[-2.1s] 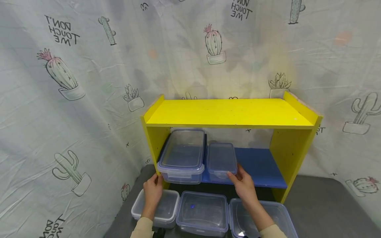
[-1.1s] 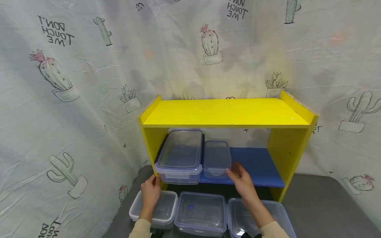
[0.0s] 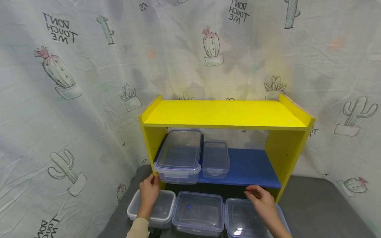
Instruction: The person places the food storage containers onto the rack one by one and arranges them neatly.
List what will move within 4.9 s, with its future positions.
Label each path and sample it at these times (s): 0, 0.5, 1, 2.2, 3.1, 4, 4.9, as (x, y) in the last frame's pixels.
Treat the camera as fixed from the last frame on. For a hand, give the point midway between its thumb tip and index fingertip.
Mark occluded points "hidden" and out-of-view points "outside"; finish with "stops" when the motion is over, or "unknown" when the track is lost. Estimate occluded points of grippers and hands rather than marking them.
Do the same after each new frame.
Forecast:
large clear container with blue-rimmed lid: (256, 220) (256, 220) (257, 220) (263, 224) (267, 231) (265, 235) (262, 224)
right hand: (245, 192) (260, 201) (265, 203) (277, 212) (285, 226) (287, 234) (285, 226)

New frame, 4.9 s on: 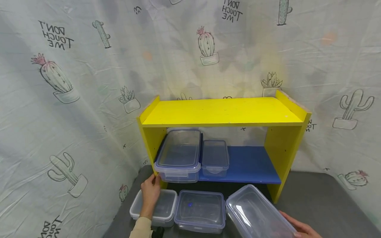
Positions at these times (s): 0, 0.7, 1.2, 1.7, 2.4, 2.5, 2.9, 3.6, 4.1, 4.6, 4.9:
large clear container with blue-rimmed lid: (262, 219) (264, 211) (264, 203) (261, 193) (257, 183) (257, 181) (255, 176) (254, 170) stops
right hand: (285, 221) (290, 216) (291, 210) (288, 202) (282, 192) (281, 191) (280, 186) (277, 179) (279, 179) (277, 180) (270, 178)

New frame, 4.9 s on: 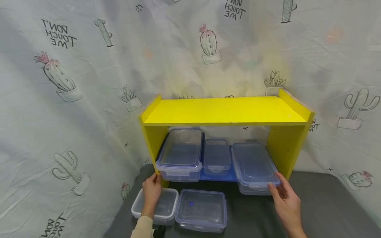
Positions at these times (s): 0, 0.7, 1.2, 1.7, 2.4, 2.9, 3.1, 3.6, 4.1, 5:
large clear container with blue-rimmed lid: (255, 168) (252, 161) (251, 158) stops
right hand: (272, 178) (267, 171) (264, 167) (269, 167) (291, 178) (285, 175) (284, 176) (282, 178) stops

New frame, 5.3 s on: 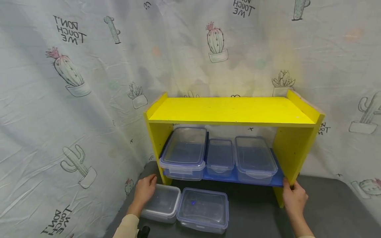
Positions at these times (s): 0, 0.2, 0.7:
left hand: (153, 177) (151, 183) (142, 190)

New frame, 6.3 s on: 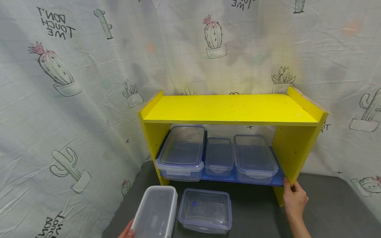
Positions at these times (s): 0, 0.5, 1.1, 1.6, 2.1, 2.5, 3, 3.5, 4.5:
clear container with white-rimmed lid: hidden hidden (153, 201) (153, 186) (152, 175) (150, 169) (150, 160) (151, 146) (154, 115)

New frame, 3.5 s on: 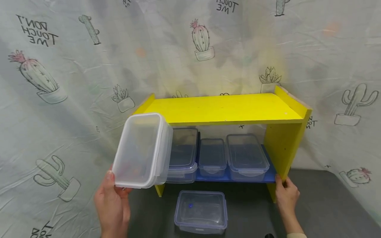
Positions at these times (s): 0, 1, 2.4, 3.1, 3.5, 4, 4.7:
clear container with white-rimmed lid: (142, 150) (144, 119) (154, 111) (151, 112) (159, 104) (163, 106) (165, 106)
left hand: (113, 168) (112, 131) (117, 107) (116, 113) (127, 104) (127, 102) (150, 107)

